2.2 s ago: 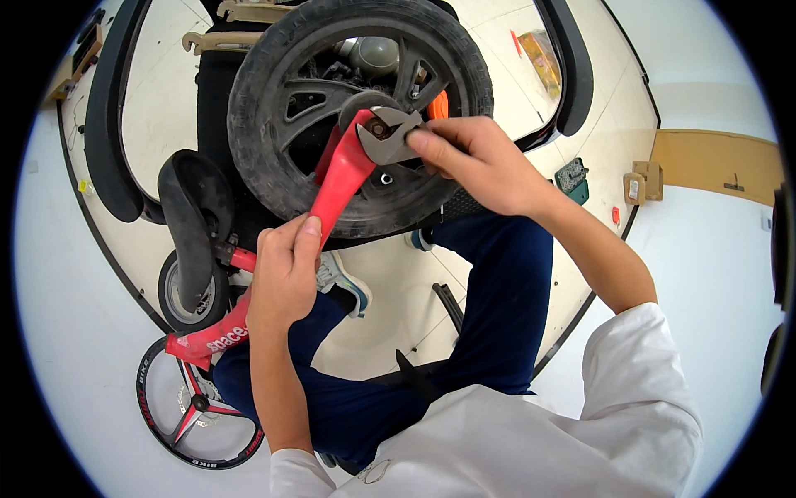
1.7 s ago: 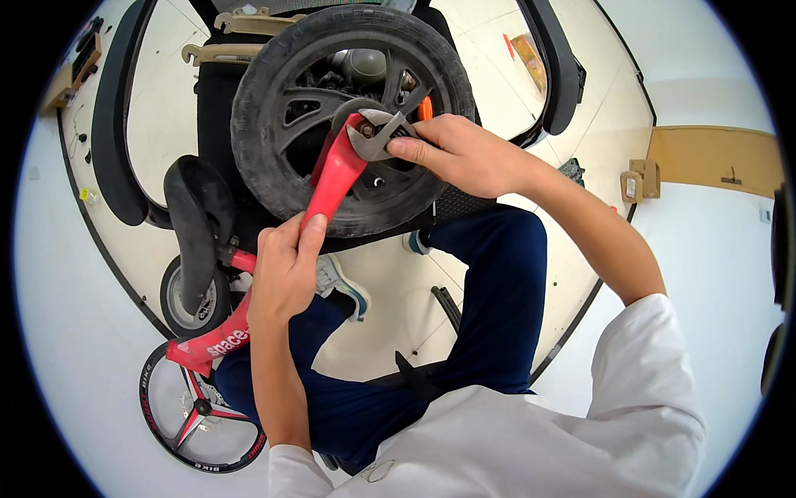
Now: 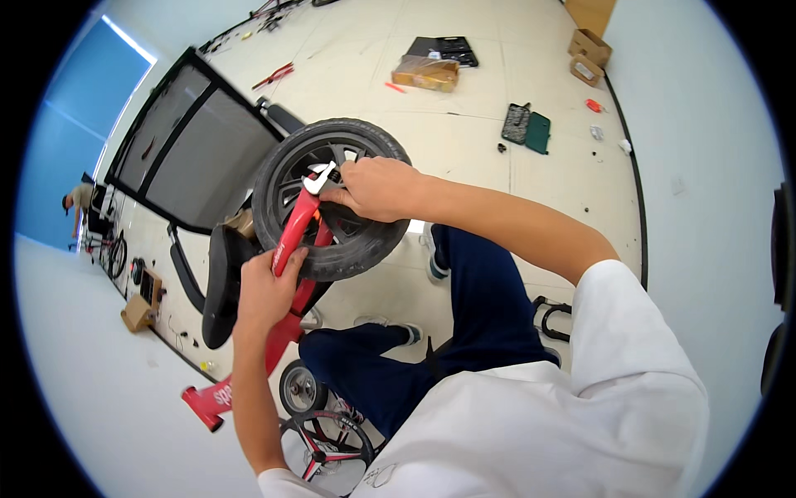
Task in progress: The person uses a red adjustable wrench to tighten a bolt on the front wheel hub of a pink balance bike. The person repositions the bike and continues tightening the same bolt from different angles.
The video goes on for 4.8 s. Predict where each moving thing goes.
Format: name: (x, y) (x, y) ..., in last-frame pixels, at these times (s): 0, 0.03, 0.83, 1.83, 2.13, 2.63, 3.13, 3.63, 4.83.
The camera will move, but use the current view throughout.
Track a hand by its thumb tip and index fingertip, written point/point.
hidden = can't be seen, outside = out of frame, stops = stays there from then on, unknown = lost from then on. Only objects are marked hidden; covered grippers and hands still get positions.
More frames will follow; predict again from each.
red balance bike frame with saddle and wheel: (281, 264) (286, 257) (436, 142) (440, 184) (443, 181) (444, 191) (443, 194) (438, 201) (462, 138)
steel adjustable wrench: (348, 183) (363, 179) (499, 181) (494, 210) (495, 206) (499, 205) (501, 200) (499, 194) (512, 188)
small metal axle nut: (312, 177) (327, 170) hidden hidden hidden (488, 204) (487, 201) (487, 201) hidden
left hand: (303, 250)/(292, 265) (313, 243)/(298, 258) (471, 151)/(455, 142) (465, 184)/(453, 181) (466, 183)/(454, 180) (471, 187)/(457, 187) (467, 189)/(457, 189) (439, 212)/(433, 213) (456, 102)/(454, 105)
right hand: (322, 198)/(360, 189) (336, 192)/(374, 186) (490, 178)/(494, 190) (489, 212)/(493, 211) (488, 212)/(496, 208) (497, 207)/(501, 203) (499, 201)/(502, 200) (499, 196)/(500, 194) (505, 189)/(509, 192)

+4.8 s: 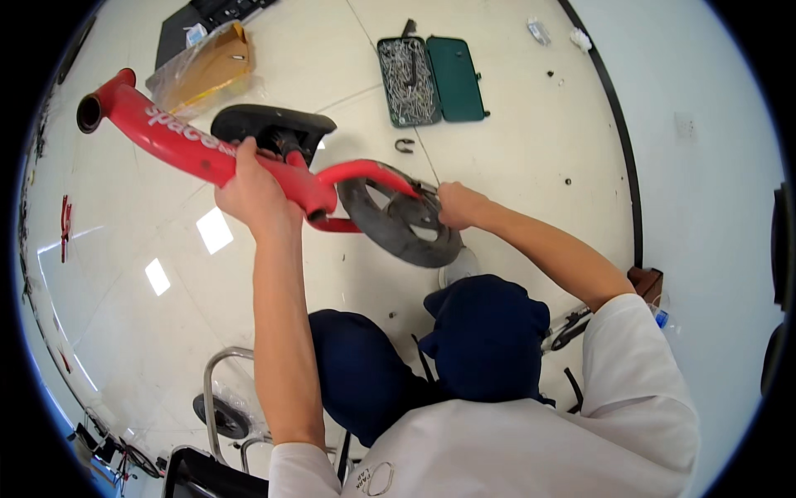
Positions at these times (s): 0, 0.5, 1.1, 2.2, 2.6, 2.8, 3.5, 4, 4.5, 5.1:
red balance bike frame with saddle and wheel: (318, 189) (315, 200) (324, 220) (304, 230) (291, 230) (299, 231) (287, 226) (288, 222) (292, 242) (291, 229)
steel adjustable wrench: (453, 199) (461, 217) (466, 215) (456, 230) (444, 235) (447, 237) (432, 231) (423, 221) stops
left hand: (253, 141)/(252, 149) (251, 165)/(245, 167) (255, 188)/(248, 192) (236, 205)/(233, 209) (228, 208)/(230, 212) (235, 207)/(237, 211) (227, 203)/(227, 207) (228, 195)/(226, 200) (228, 221)/(230, 226) (230, 204)/(231, 209)
right hand: (445, 214)/(450, 207) (443, 219)/(454, 224) (446, 219)/(451, 226) (447, 238)/(452, 236) (439, 247)/(443, 245) (444, 247)/(446, 246) (423, 237)/(426, 233) (420, 228)/(422, 224) (415, 233)/(421, 227) (418, 235)/(423, 229)

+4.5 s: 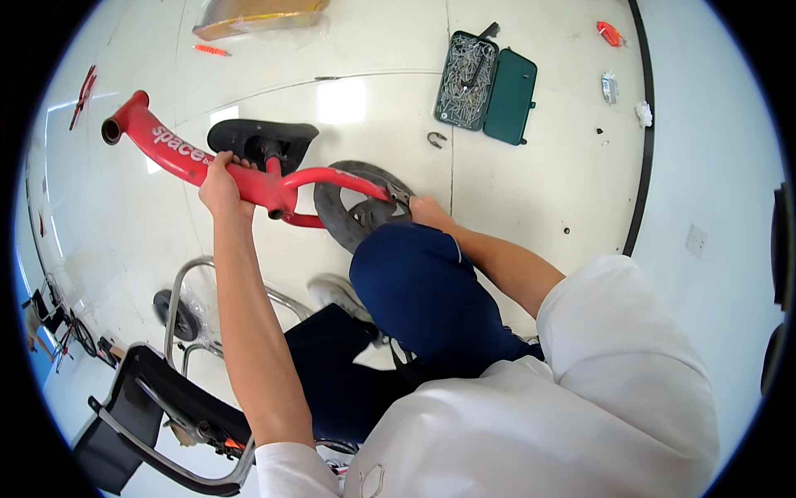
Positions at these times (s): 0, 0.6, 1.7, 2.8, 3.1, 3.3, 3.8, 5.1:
red balance bike frame with saddle and wheel: (286, 188) (286, 176) (271, 156) (268, 172) (275, 174) (274, 171) (282, 168) hidden
steel adjustable wrench: (414, 204) (414, 210) (415, 182) (399, 200) (382, 175) (370, 166) (364, 163) hidden
small metal axle nut: hidden hidden (392, 191) (377, 220) (381, 214) (377, 208) hidden hidden
left hand: (231, 150)/(231, 156) (238, 135)/(238, 140) (233, 116)/(232, 120) (233, 121)/(233, 119) stops
right hand: (406, 219)/(414, 214) (408, 220)/(416, 217) (405, 189)/(400, 176) (392, 205)/(389, 198) (373, 183)/(372, 181) (365, 173)/(361, 172) (371, 166)/(370, 164) unknown

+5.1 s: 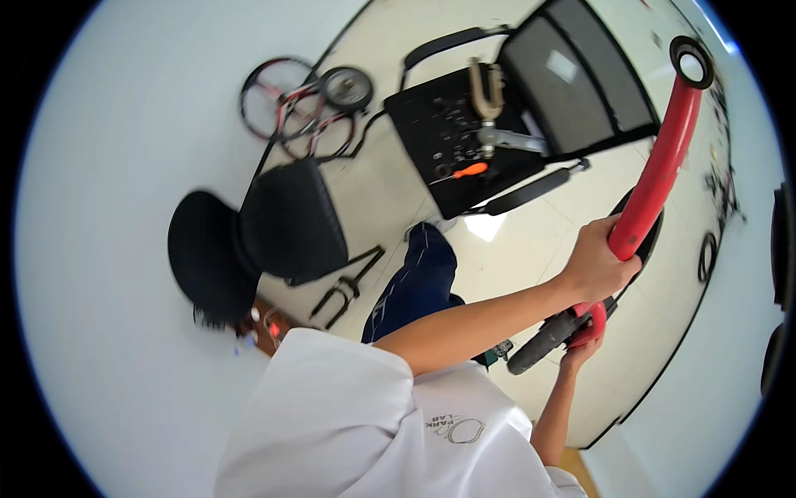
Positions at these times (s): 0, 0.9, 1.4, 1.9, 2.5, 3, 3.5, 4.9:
red balance bike frame with saddle and wheel: (597, 286) (402, 98) (406, 81) (415, 83) (407, 90) (415, 91) (414, 88) (417, 126)
steel adjustable wrench: hidden (465, 143) (460, 110) (461, 108) (439, 106) (433, 112) (432, 136) (461, 170)
left hand: (630, 261)/(627, 250) (398, 48)/(403, 40) (395, 47)/(401, 42) (403, 48)/(409, 46) (437, 109)/(449, 104) (431, 116)/(437, 108) (427, 140)/(425, 132) (431, 131)/(428, 126)
right hand: (589, 324)/(590, 312) (454, 151)/(463, 156) (449, 117)/(459, 122) (451, 115)/(464, 123) (445, 113)/(454, 118) (452, 121)/(462, 121) (453, 119)/(465, 119) (453, 182)/(453, 188)

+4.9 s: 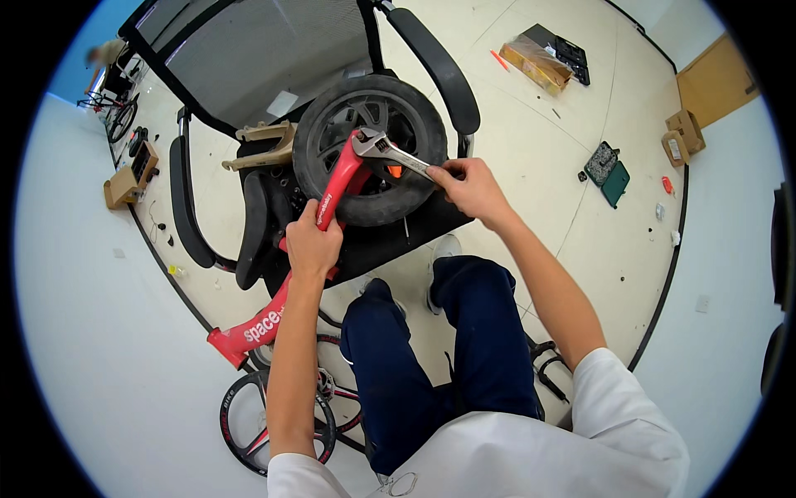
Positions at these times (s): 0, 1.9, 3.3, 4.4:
red balance bike frame with saddle and wheel: (317, 237) (329, 256) (340, 251) (336, 252)
steel adjustable wrench: (405, 158) (428, 220) (381, 153) (381, 146)
small metal axle nut: (363, 138) (334, 171) (343, 162) (348, 157)
left hand: (330, 210)/(320, 216) (347, 230)/(344, 232) stops
right hand: (429, 169)/(435, 180) (401, 248)/(413, 237) (366, 155)/(369, 144) (360, 154)/(369, 143)

